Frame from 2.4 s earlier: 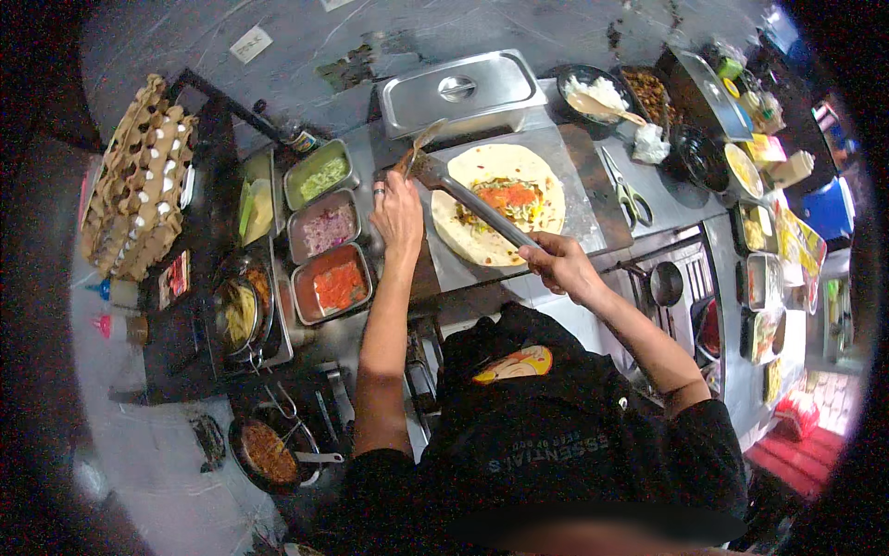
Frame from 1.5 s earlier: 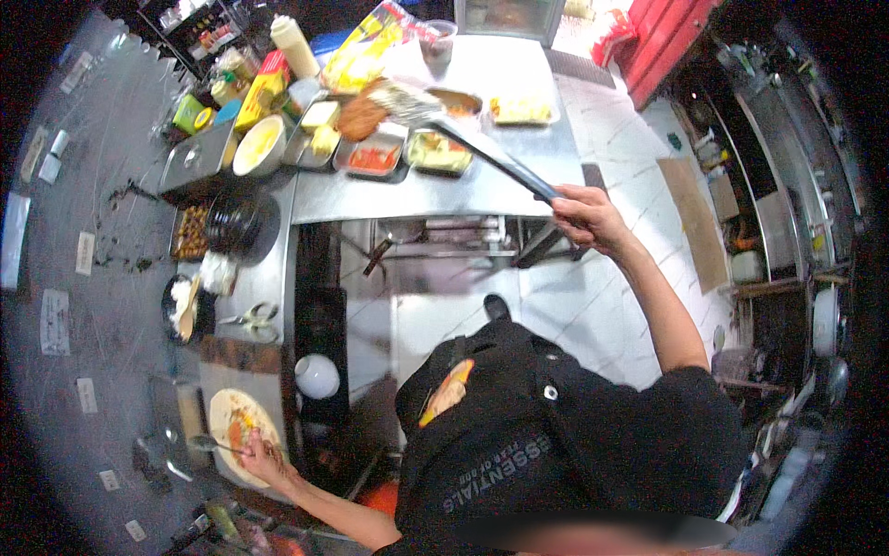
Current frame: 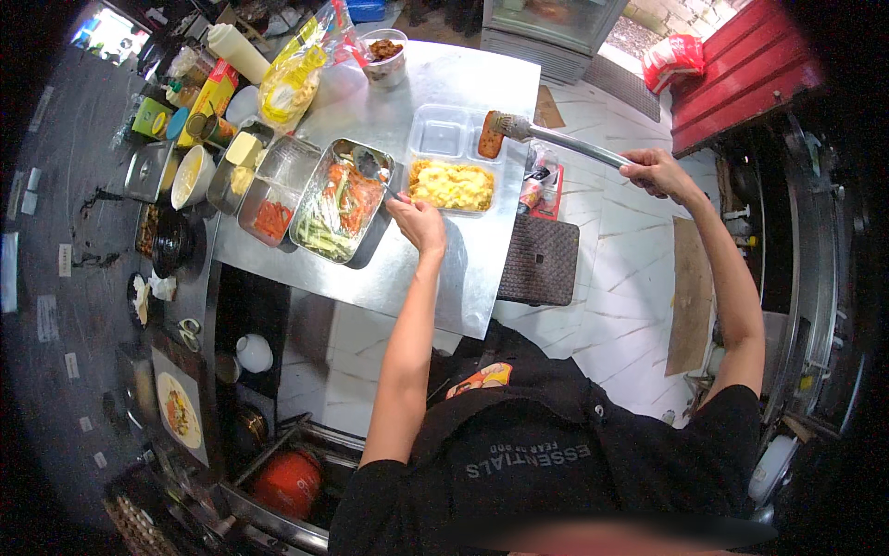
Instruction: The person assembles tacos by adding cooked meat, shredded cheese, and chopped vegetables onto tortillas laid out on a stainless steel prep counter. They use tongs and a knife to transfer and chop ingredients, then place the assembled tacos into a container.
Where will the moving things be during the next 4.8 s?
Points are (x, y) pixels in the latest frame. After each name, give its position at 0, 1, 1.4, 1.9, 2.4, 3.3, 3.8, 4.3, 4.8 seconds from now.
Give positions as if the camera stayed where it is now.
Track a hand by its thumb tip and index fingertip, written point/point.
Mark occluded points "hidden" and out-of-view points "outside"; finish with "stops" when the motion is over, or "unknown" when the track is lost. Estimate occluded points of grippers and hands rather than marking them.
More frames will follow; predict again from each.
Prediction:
long metal tongs: (569, 143) (580, 163) (579, 189) (592, 184) (596, 177) (318, 154) (181, 281) (130, 315) (117, 368)
metal spoon: (385, 185) (404, 155) (406, 148) (400, 148) (387, 148) (172, 364) (119, 383) (110, 388) (91, 421)
fried meat slice: (490, 135) (498, 162) (493, 174) stops
clear plastic compartment meal container: (456, 160) (462, 195) (468, 196) stops
steel pan lid: (125, 389) (125, 389) (125, 389) (125, 389) (125, 389) (125, 389) (132, 387) (124, 395) (111, 420)
left hand: (415, 202)/(407, 201) (421, 194)/(407, 192) (419, 186)/(404, 188) (415, 181)/(402, 186) (405, 187)/(394, 191) (202, 359)/(203, 371) (135, 388)/(131, 389) (129, 398)/(124, 400) (114, 430)/(107, 433)
right hand: (623, 169)/(617, 168) (636, 185)/(629, 168) (647, 209)/(630, 187) (649, 223)/(646, 197) (646, 231)/(650, 214) (402, 220)/(398, 206) (205, 311)/(214, 301) (138, 320)/(133, 302) (112, 349)/(109, 347)

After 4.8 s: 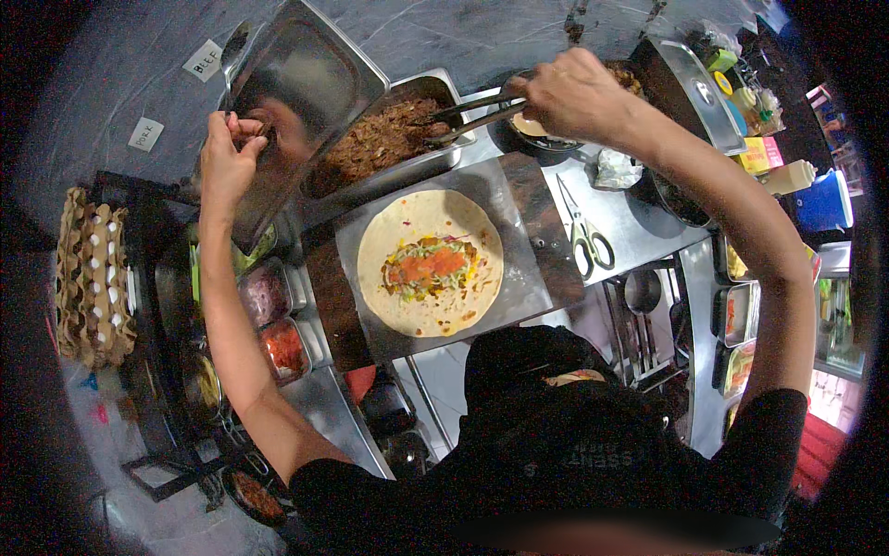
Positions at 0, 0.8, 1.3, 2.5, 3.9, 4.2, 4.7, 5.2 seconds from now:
long metal tongs: (472, 114) (506, 104) (619, 134) (733, 484) (747, 451) (749, 447) (749, 453) (753, 445)
metal spoon: (231, 67) (255, 64) (323, 69) (451, 109) (653, 244) (662, 245) (674, 261) (681, 267)
steel pan lid: (289, 122) (301, 118) (347, 123) (402, 123) (394, 129) stops
portion of shredded beef: hidden (411, 98) (500, 80) (760, 443) (750, 418) stops
left hand: (257, 136)/(238, 122) (275, 129)/(258, 116) (323, 131)/(313, 113) (442, 118)/(432, 101) (642, 284)/(649, 262) (648, 289)/(650, 276) (660, 301)/(659, 288) (666, 305)/(666, 295)
right hand: (532, 103)/(518, 87) (577, 126)/(575, 103) (693, 206)/(690, 185) (713, 518)/(713, 515) (741, 480)/(744, 478) (743, 475)/(745, 472) (741, 481)/(744, 477) (746, 473)/(749, 469)

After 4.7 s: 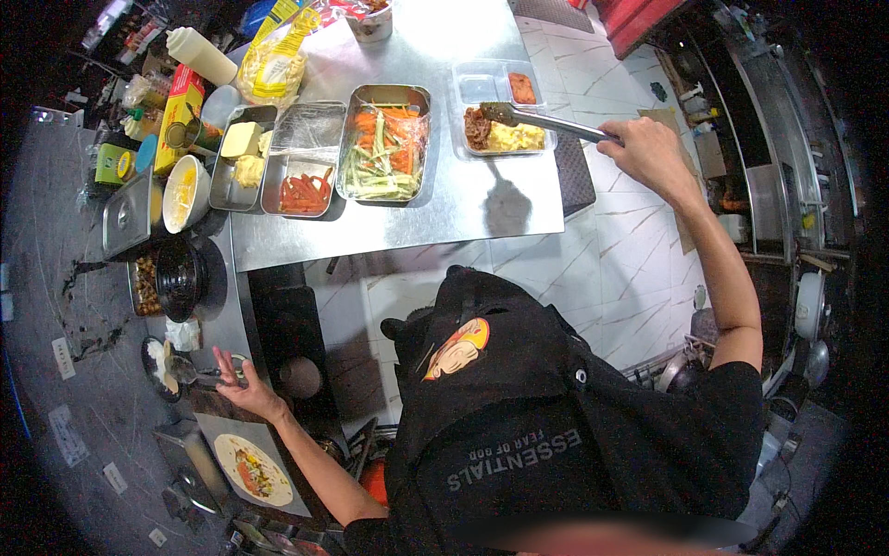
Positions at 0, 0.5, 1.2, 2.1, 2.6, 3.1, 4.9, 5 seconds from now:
long metal tongs: (551, 124) (537, 116) (559, 141) (553, 57) (493, 16) (144, 278) hidden hidden
metal spoon: (197, 374) (199, 367) (258, 305) (332, 269) (240, 367) (202, 465) outside outside
clear plastic compartment meal container: (501, 110) (501, 110) (501, 110) (480, 86) (467, 85) stops
left hand: (242, 361)/(229, 366) (244, 356)/(232, 362) (311, 306)/(294, 311) (387, 282)/(367, 281) (280, 355)/(287, 368) (217, 456)/(224, 458) (320, 555)/(325, 549) (313, 552)/(317, 545)
right hand: (603, 148)/(604, 134) (591, 135)/(591, 121) (622, 183)/(622, 169) (528, 101)/(539, 100) (494, 61)/(478, 60) (181, 277)/(184, 255) outside (283, 552)/(270, 551)

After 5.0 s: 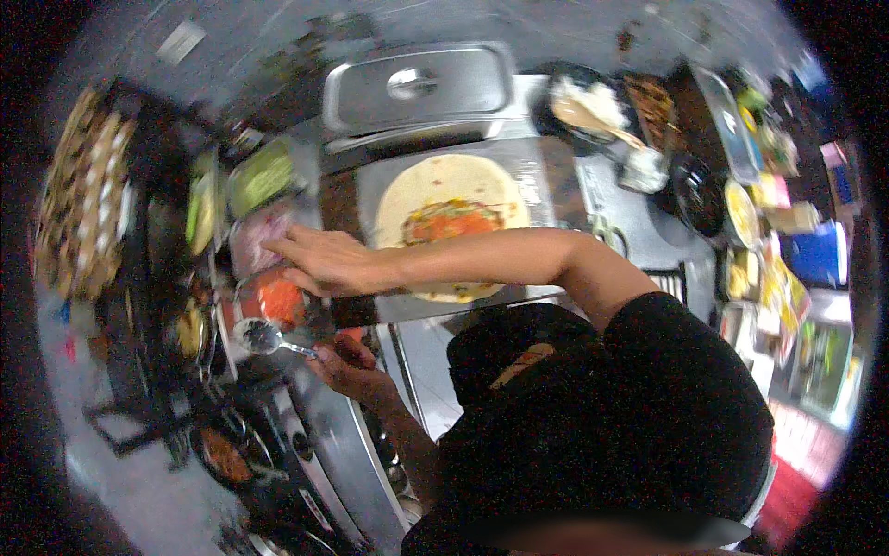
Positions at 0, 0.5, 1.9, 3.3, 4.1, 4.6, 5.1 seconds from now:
metal spoon: (278, 342) (600, 203) (626, 204) (639, 245) (718, 317) (714, 306) (712, 299)
short metal tongs: hidden (675, 144) (692, 114) (738, 173) (745, 434) (749, 440) (746, 428)
left hand: (326, 340)/(339, 342) (584, 232)/(582, 230) (613, 224)/(610, 222) (638, 240)/(634, 243) (703, 334)/(700, 339) (696, 326)/(696, 329) (693, 320)/(695, 323)
right hand: (293, 269)/(277, 232) (687, 172)/(688, 172) (700, 122)/(704, 122) (747, 202)/(738, 201) (731, 448)/(732, 446) (734, 454)/(736, 454) (742, 447)/(746, 441)

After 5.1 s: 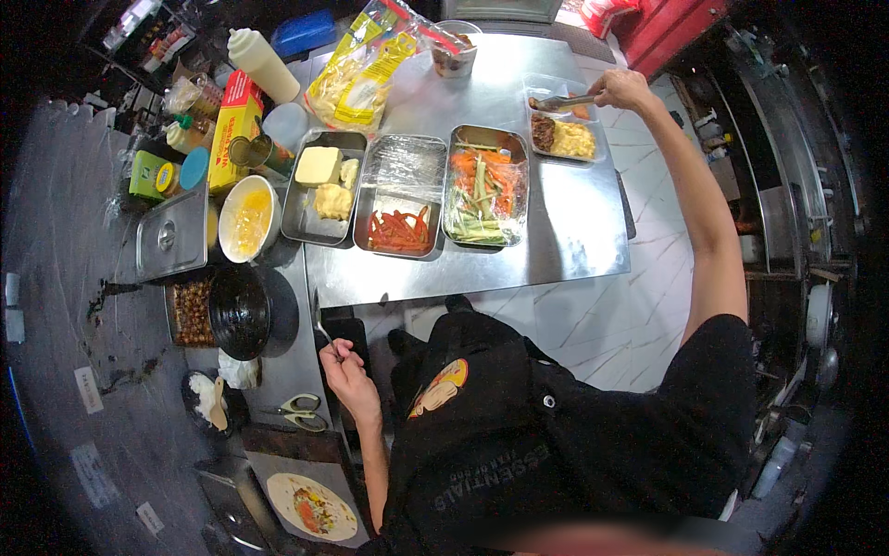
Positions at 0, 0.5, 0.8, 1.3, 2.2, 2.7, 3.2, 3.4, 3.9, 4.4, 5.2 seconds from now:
metal spoon: (320, 320) (320, 312) (289, 347) (257, 400) (260, 396) (261, 395) (259, 399) (262, 400) (258, 403) (280, 347) (343, 294)
short metal tongs: (567, 101) (585, 81) (315, 109) (182, 277) (181, 284) (193, 284) (191, 291) (191, 281) (175, 294) (491, 83) (575, 104)
left hand: (345, 355)/(347, 352) (336, 349)/(340, 346) (305, 378)/(312, 375) (272, 422)/(278, 416) (278, 418)/(281, 417) (279, 418)/(281, 415) (279, 421)/(279, 419) (282, 422)/(283, 420) (277, 420)/(280, 418) (312, 369)/(312, 370) (366, 318)/(372, 319)
right hand: (600, 102)/(591, 90) (616, 90)/(612, 103) (373, 127)/(370, 113) (181, 263)/(183, 258) (184, 274)/(183, 263) (199, 278)/(206, 264) (201, 288)/(199, 275) (198, 274)/(205, 269) (194, 286)/(200, 289) (537, 125)/(529, 119) (607, 114)/(603, 100)

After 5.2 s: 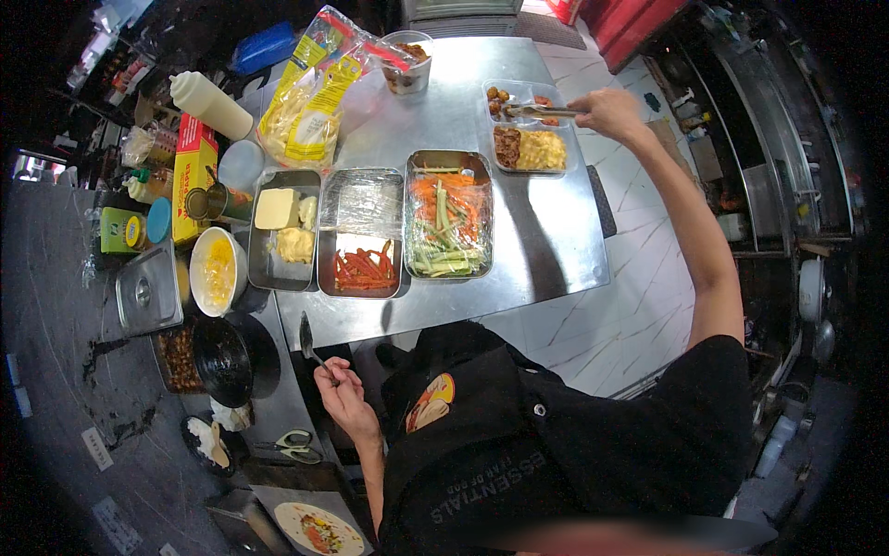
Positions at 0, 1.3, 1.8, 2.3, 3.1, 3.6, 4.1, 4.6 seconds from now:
metal spoon: (313, 347) (261, 410) (258, 452) (254, 445) (297, 366) (328, 344) (337, 335) (200, 398)
short metal tongs: (542, 111) (166, 317) (160, 338) (167, 336) (483, 107) (549, 93) (570, 79) (332, 126)
left hand: (337, 369)/(344, 369) (282, 435)/(287, 429) (276, 467)/(280, 463) (278, 462)/(279, 459) (326, 392)/(327, 395) (355, 368)/(359, 371) (357, 362)/(358, 357) (226, 412)/(225, 401)
right hand: (577, 120)/(572, 105) (190, 312)/(171, 291) (161, 330)/(161, 324) (177, 332)/(170, 319) (530, 151)/(523, 135) (572, 118)/(574, 107) (581, 121)/(589, 105) (366, 149)/(360, 158)

